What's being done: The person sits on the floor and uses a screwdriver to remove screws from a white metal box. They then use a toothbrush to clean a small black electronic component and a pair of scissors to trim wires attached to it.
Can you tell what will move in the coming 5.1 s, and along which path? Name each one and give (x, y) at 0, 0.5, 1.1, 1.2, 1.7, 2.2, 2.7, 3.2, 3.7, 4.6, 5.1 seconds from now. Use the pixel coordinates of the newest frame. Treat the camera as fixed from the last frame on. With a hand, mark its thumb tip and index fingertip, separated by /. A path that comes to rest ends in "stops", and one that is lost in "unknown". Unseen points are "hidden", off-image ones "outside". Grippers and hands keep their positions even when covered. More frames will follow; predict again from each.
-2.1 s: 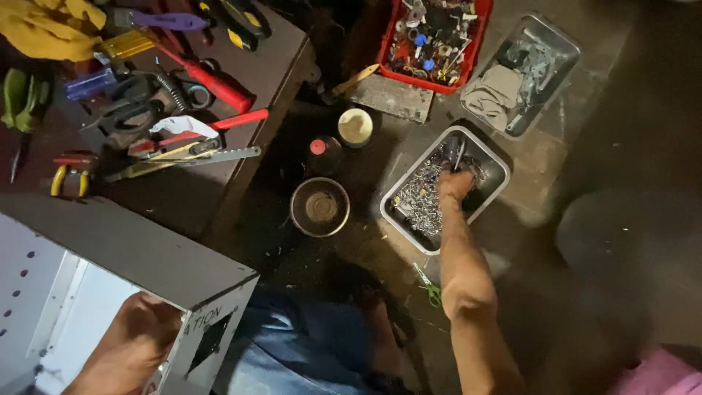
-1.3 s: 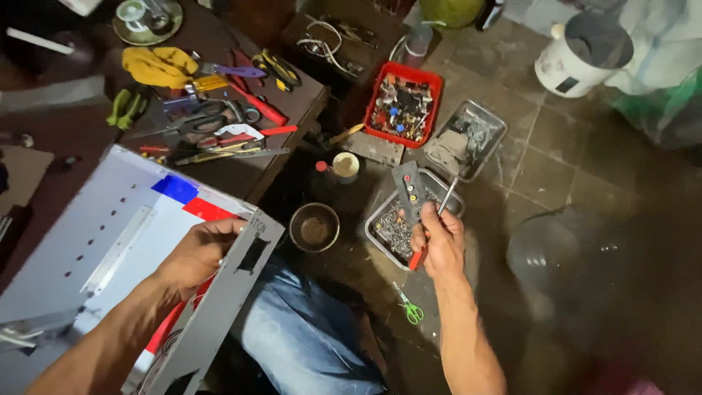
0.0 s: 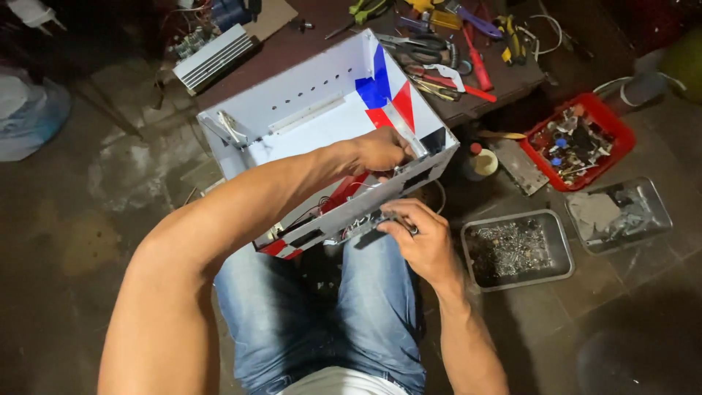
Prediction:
red-handled screwdriver with long shaft: (410, 227) (429, 224) (500, 233) (507, 236) (526, 239) (561, 251) (480, 245) (369, 224) (258, 274) (396, 231) (407, 228)
dark panel with three RCA jacks: (360, 227) (378, 221) (434, 215) (440, 211) (468, 197) (456, 187) (453, 187) (433, 158) (266, 46) outside outside
left hand: (415, 160)/(415, 166) (411, 163)/(418, 167) (413, 164)/(419, 166) (411, 165)/(418, 168) (412, 138)/(420, 131) (424, 189)/(428, 179) (401, 195)/(416, 193) (405, 168)/(384, 171) (259, 59)/(249, 69) outside outside
right hand: (379, 222)/(381, 211) (392, 216)/(398, 209) (461, 213)/(474, 216) (464, 214)/(478, 219) (495, 211)/(508, 206) (569, 219)/(558, 214) (455, 208)/(453, 194) (332, 228)/(324, 123) (320, 250)/(173, 184) (403, 229)/(357, 172) (418, 231)/(370, 174)

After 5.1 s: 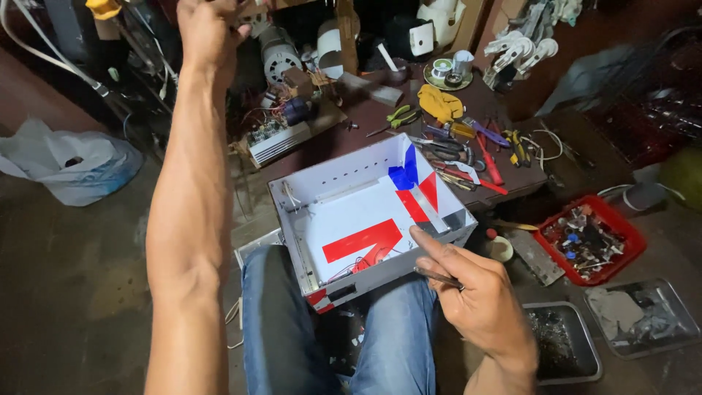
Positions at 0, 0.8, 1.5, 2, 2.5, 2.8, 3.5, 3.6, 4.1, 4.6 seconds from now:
red-handled screwdriver with long shaft: (445, 280) (536, 318) (479, 336) (465, 307) (488, 294) (487, 289) (492, 285) (492, 275) (493, 290) (497, 291)
dark panel with three RCA jacks: (250, 10) (462, 157) (452, 162) (445, 165) stops
left hand: (236, 19)/(217, 9) (440, 142)/(436, 143) (432, 144)/(451, 128) (406, 248)/(427, 247) (448, 227)/(455, 229) (449, 228)/(453, 231) (449, 230)/(454, 232) (450, 230)/(453, 232) (455, 232)/(460, 231) (453, 231)/(457, 229)
right hand: (454, 286)/(418, 233) (519, 294)/(521, 282) (471, 342)/(483, 321) (460, 318)/(466, 294) (482, 307)/(490, 284) (482, 302)/(490, 277) (492, 300)/(495, 277) (497, 295)/(497, 272) (485, 316)/(511, 298) (491, 296)/(501, 298)

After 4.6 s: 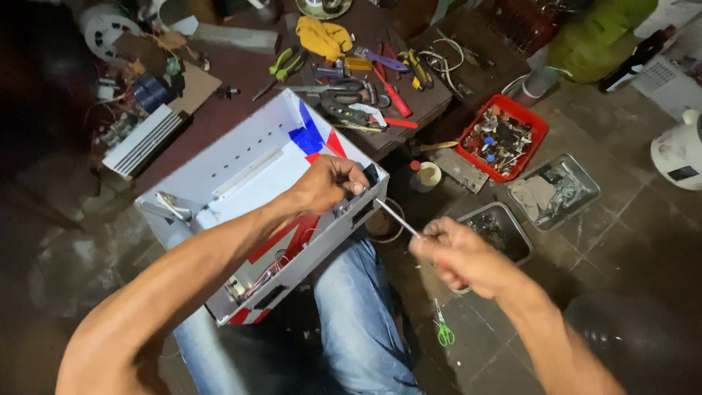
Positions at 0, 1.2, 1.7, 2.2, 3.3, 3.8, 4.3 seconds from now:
red-handled screwdriver with long shaft: (420, 237) (423, 239) (418, 239) (411, 232) (426, 259) (382, 254) (381, 246)
left hand: (364, 189)/(369, 185) (361, 187)/(363, 195) (372, 190)/(373, 191) (369, 189)/(370, 190) (364, 187)/(368, 184) (344, 221)/(346, 217) (342, 216)/(346, 212)
right hand: (415, 246)/(427, 241) (413, 246)/(430, 232) (406, 251)/(420, 240) (397, 237)/(404, 228) (401, 225)/(398, 240) (382, 257)/(375, 250) (377, 254)/(382, 245)

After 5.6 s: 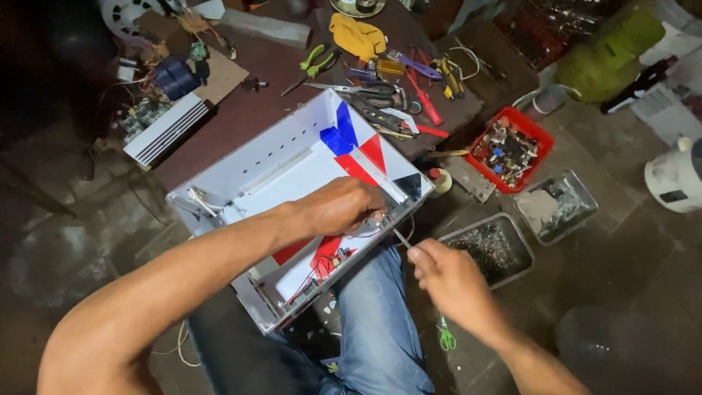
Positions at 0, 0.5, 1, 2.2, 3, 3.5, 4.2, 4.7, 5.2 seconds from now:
red-handled screwdriver with long shaft: (417, 253) (439, 281) (440, 283) (450, 331) (425, 282) (426, 273) (426, 277) (431, 279) (431, 283)
left hand: (351, 214)/(365, 220) (361, 223)/(369, 221) (363, 230)/(366, 222) (375, 239)/(384, 237) (375, 242)/(382, 242) (369, 248)/(375, 242) (365, 234)/(376, 229) (369, 234)/(380, 226) (367, 231)/(381, 223)
right hand: (413, 254)/(413, 266) (411, 247)/(407, 253) (402, 245)/(410, 258) (445, 288)/(426, 279) (424, 297)/(421, 269) (426, 292)/(433, 270) (420, 286)/(429, 277) (425, 288)/(438, 278) (420, 291)/(427, 280)

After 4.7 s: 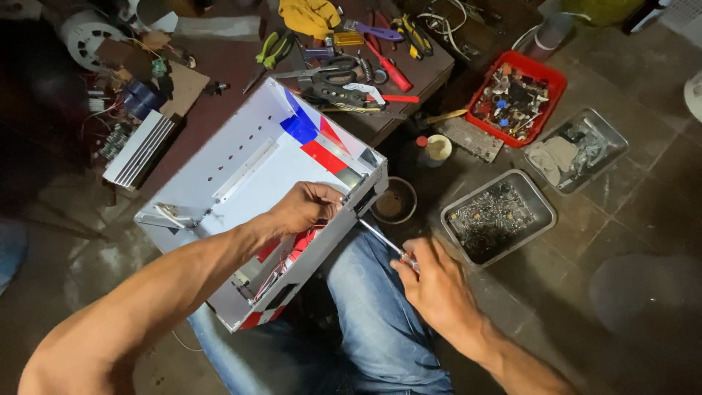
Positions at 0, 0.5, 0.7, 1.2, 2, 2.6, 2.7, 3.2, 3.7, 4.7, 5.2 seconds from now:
red-handled screwdriver with long shaft: (400, 253) (403, 258) (400, 254) (399, 254) (398, 253) (404, 260) (404, 261) (403, 260) (402, 261) (399, 266) (410, 269)
left hand: (341, 216)/(349, 207) (336, 214)/(349, 204) (334, 215)/(348, 207) (336, 213)/(345, 205) (333, 215)/(347, 206) (324, 218)/(343, 212) (330, 217)/(342, 213) (328, 217)/(341, 214) (340, 209)/(341, 210) (340, 211)/(330, 213) (337, 210)/(339, 214)
right hand: (395, 264)/(407, 252) (388, 268)/(402, 254) (396, 263)/(405, 255) (400, 254)/(402, 266) (398, 256)/(404, 260) (398, 243)/(393, 270) (397, 243)/(393, 264) (397, 245)/(403, 263) (387, 241)/(387, 259) (366, 232)/(382, 247) (374, 229)/(377, 243)

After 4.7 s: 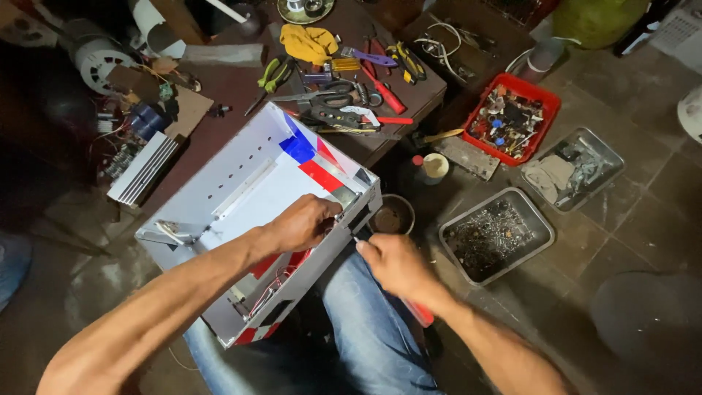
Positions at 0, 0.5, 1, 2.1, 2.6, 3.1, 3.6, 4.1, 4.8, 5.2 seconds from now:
red-handled screwdriver with long shaft: (393, 281) (404, 283) (416, 250) (420, 255) (417, 257) (414, 255) (417, 259) (418, 255) (416, 253) (414, 259)
left hand: (335, 226)/(325, 228) (332, 226)/(334, 229) (349, 210)/(362, 204) (352, 209)/(364, 205) (342, 205)/(349, 203) (349, 211)/(356, 208) (342, 210)/(355, 209) (347, 212)/(356, 209) stops
right hand: (360, 247)/(376, 262) (368, 244)/(371, 258) (413, 271)/(413, 233) (409, 241)/(413, 251) (417, 240)/(407, 255) (414, 242)/(403, 264) (413, 243)/(403, 268) (412, 241)/(408, 264) (394, 230)/(395, 244) (383, 230)/(390, 247)

